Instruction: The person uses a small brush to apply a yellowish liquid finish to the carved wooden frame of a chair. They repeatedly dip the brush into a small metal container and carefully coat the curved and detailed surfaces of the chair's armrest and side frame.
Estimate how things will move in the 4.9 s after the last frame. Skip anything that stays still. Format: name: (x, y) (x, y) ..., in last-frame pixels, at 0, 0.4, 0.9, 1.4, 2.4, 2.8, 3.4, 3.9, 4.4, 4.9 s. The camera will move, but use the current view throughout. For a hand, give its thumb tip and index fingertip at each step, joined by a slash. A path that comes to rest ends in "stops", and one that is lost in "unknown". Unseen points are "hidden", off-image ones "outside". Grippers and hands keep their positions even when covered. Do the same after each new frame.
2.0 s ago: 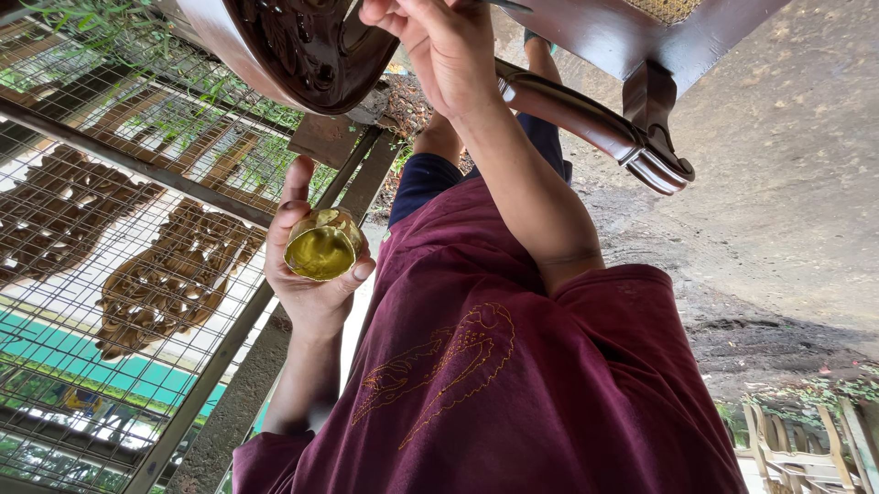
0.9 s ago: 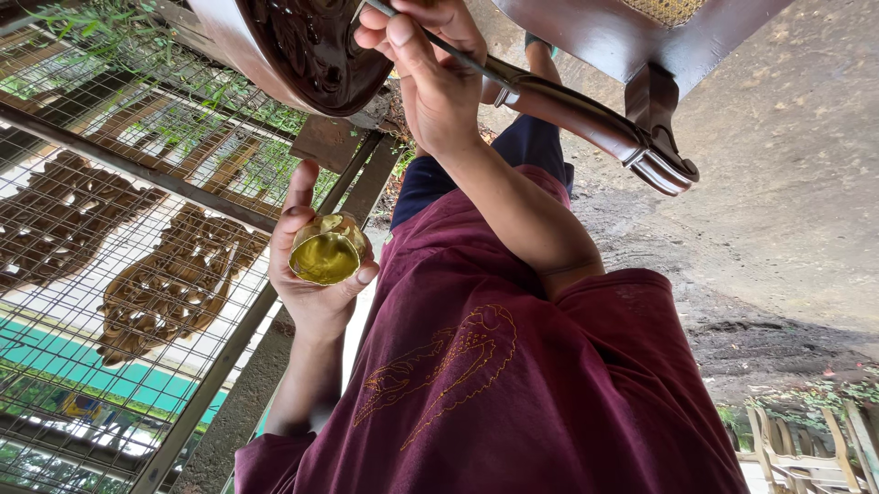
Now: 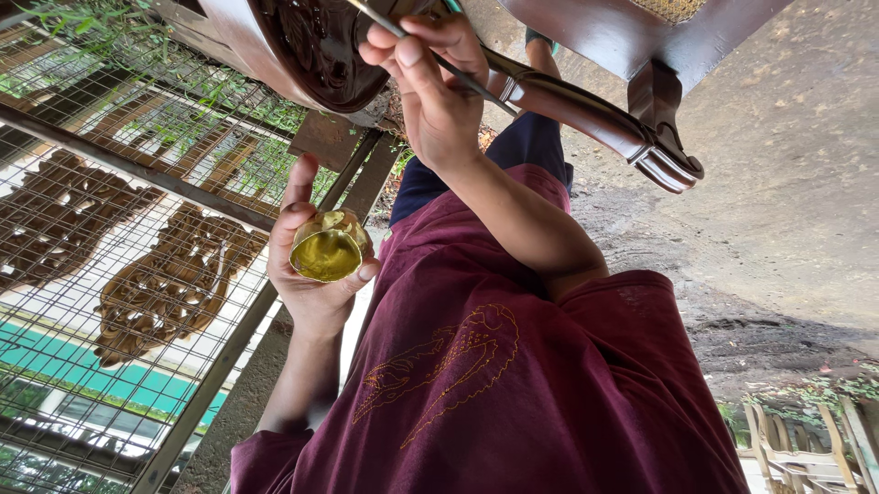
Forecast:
small metal cup of gold paint: (328, 248) (324, 248) (268, 250) (190, 267) (185, 280) (184, 279) (205, 247) (273, 153) (355, 96) (403, 184)
thin dark-handled paintbrush: (429, 54) (425, 53) (452, 153) (252, 475) (265, 362) (334, 267) (341, 235) (388, 101) (457, 55) (409, 74)
left hand: (379, 271)/(320, 210) (372, 267)/(307, 209) (318, 272)/(241, 206) (237, 283)/(119, 246) (232, 294)/(111, 254) (233, 301)/(116, 240) (253, 294)/(152, 194) (312, 187)/(232, 109) (391, 123)/(323, 65) (434, 200)/(382, 156)
right hand: (410, 53)/(405, 30) (402, 51)/(399, 29) (429, 147)/(447, 127) (211, 425)/(204, 428) (239, 332)/(236, 329) (316, 258)/(341, 258) (337, 237)/(342, 219) (383, 92)/(378, 71) (470, 59)/(461, 44) (410, 90)/(418, 66)

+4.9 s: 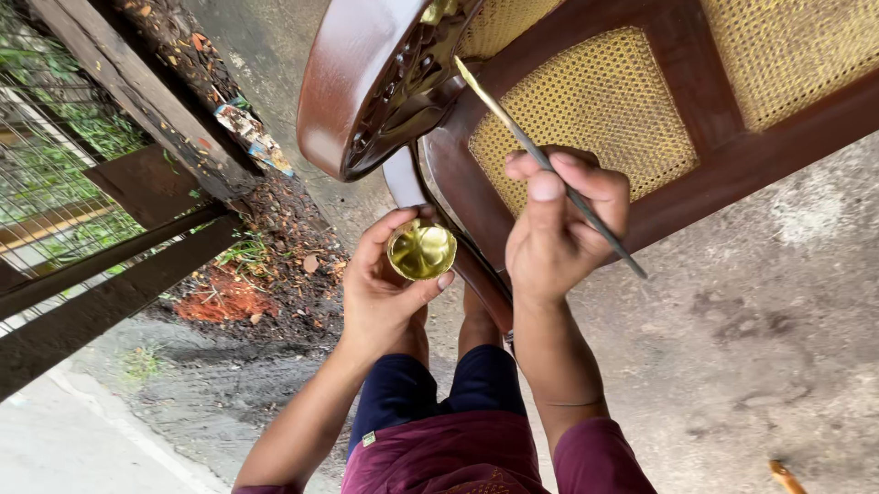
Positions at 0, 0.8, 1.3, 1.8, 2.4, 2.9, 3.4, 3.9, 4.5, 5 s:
small metal cup of gold paint: (422, 250) (413, 276) (407, 274) stops
thin dark-handled paintbrush: (549, 167) (550, 134) (552, 156) (548, 152) (546, 154) (546, 152) (564, 134) (564, 153) (517, 149) (527, 145)
left hand: (448, 279)/(412, 213) (440, 301)/(409, 246) stops
right hand: (540, 180)/(564, 166) (543, 139)/(556, 132) (547, 155)/(559, 141) (540, 159)/(557, 147) (545, 161)/(546, 160) (554, 157)/(547, 166) (573, 141)/(563, 152) (569, 163)/(572, 151) (511, 167)/(527, 151) (521, 157)/(539, 144)

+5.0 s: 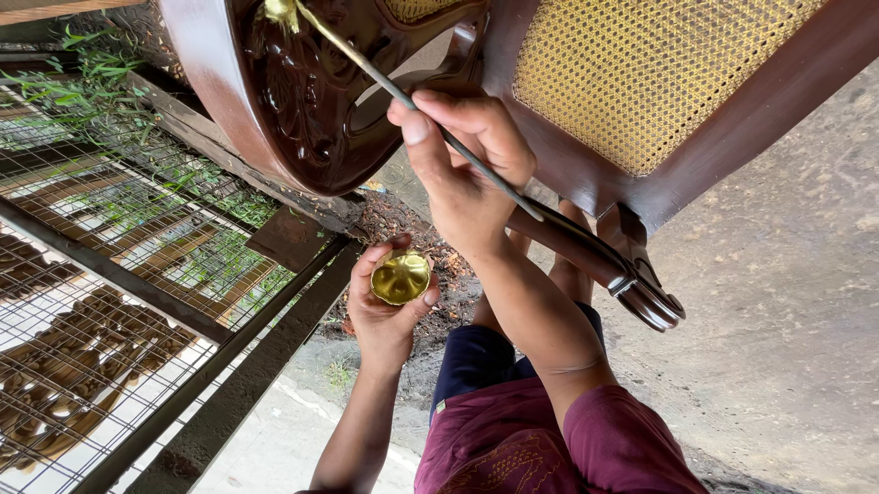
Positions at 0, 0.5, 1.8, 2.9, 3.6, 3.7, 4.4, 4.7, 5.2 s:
thin dark-handled paintbrush: (416, 110) (429, 110) (452, 105) (435, 111) (429, 111) (439, 117) (454, 111) (460, 94) (438, 104)
right hand: (416, 124)/(428, 103) (419, 121)/(433, 103) (441, 92)/(454, 98) (421, 113)/(436, 101) (418, 116)/(430, 106) (425, 117)/(439, 107) (450, 125)/(467, 108) (468, 106)/(473, 89) (443, 122)/(446, 107)

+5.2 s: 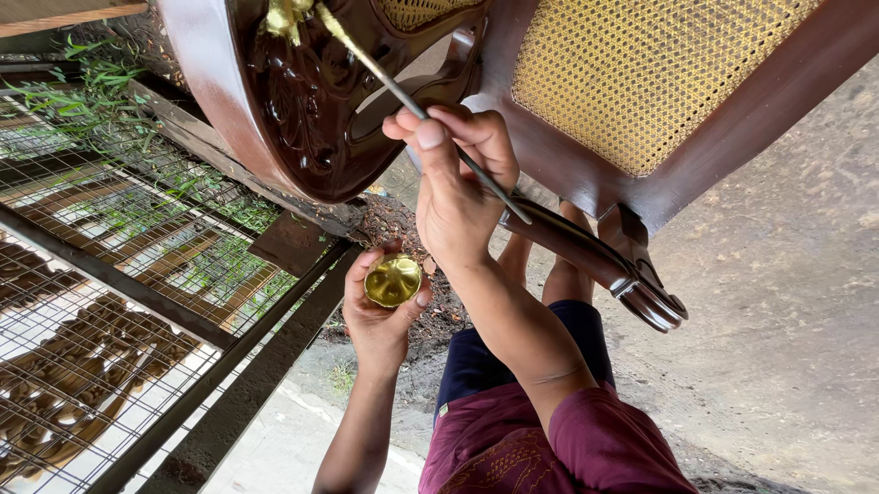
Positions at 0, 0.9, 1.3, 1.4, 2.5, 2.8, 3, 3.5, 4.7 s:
small metal cup of gold paint: (393, 280) (394, 280) (395, 281) (395, 281) (372, 283) (320, 280) (278, 284) (210, 310) (210, 350)
thin dark-handled paintbrush: (423, 115) (422, 121) (397, 126) (399, 132) (523, 235) (592, 258) (566, 251) (394, 353) outside
left hand: (429, 296)/(383, 252) (430, 295)/(385, 253) (429, 296)/(385, 253) (429, 297)/(385, 252) (408, 299)/(363, 254) (352, 307)/(305, 247) (314, 315)/(261, 250) (250, 343)/(178, 267) (250, 370)/(156, 317)
right hand: (428, 132)/(431, 117) (417, 138)/(420, 121) (391, 144)/(401, 129) (391, 147)/(403, 133) (500, 229)/(521, 217) (565, 252)/(579, 235) (551, 261)/(561, 233) (362, 342)/(365, 313) (180, 469)/(136, 478)

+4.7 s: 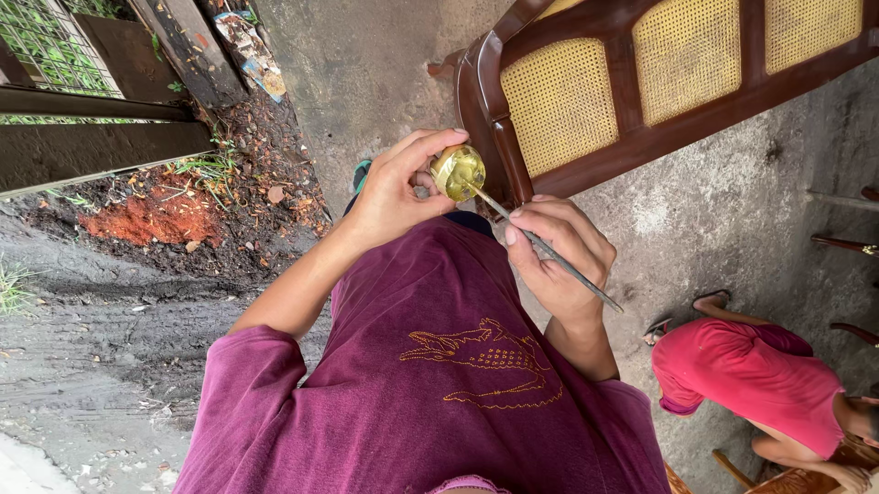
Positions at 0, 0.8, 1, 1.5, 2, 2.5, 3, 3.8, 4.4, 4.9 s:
small metal cup of gold paint: (457, 172) (462, 174) (462, 175) (463, 176) (445, 159) (433, 158) (436, 157) (425, 159) (451, 158) (457, 151)
thin dark-handled paintbrush: (544, 247) (531, 246) (529, 247) (525, 247) (542, 238) (535, 232) (553, 189) (549, 187) (531, 228) (574, 199)
left hand: (451, 198)/(464, 134) (459, 194)/(472, 138) (458, 195)/(473, 139) (460, 194)/(472, 141) (444, 192)/(449, 124) (438, 190)/(432, 121) (438, 188)/(435, 120) (431, 188)/(424, 118) (444, 181)/(456, 120) (457, 184)/(460, 111)
right hand: (509, 223)/(519, 213) (501, 219)/(508, 209) (502, 219)/(509, 209) (495, 224)/(504, 213) (513, 222)/(521, 213) (506, 217)/(512, 209) (534, 187)/(541, 182) (536, 185)/(540, 179) (500, 208)/(513, 200) (558, 196)/(566, 189)

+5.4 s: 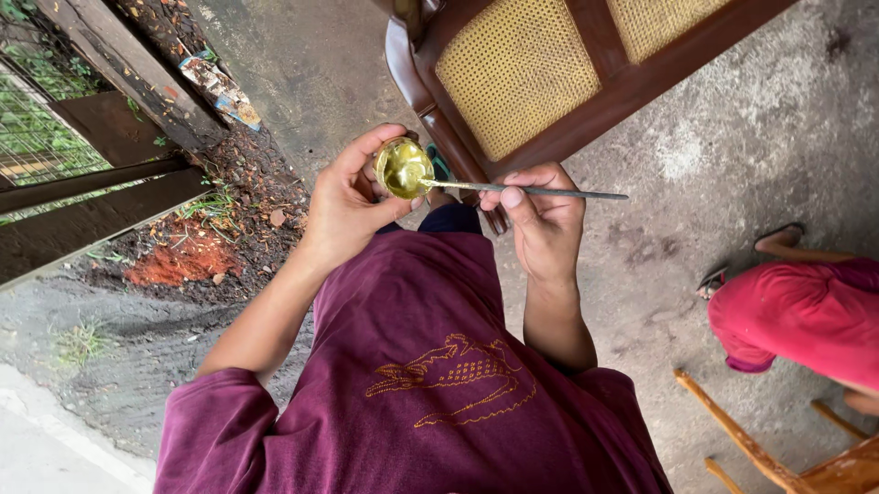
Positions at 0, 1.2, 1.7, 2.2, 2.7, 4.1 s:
small metal cup of gold paint: (404, 167) (433, 223) (434, 219) (439, 217) stops
thin dark-handled paintbrush: (523, 189) (540, 115) (548, 116) (560, 123) (560, 106) (552, 121)
left hand: (416, 202)/(401, 128) (453, 241)/(428, 197) (453, 241)/(431, 194) (458, 238)/(436, 192) stops
right hand: (512, 193)/(519, 181) (527, 110)/(540, 101) (535, 111)/(548, 105) (553, 116)/(563, 112) (557, 102)/(560, 101) (546, 122)/(555, 118)

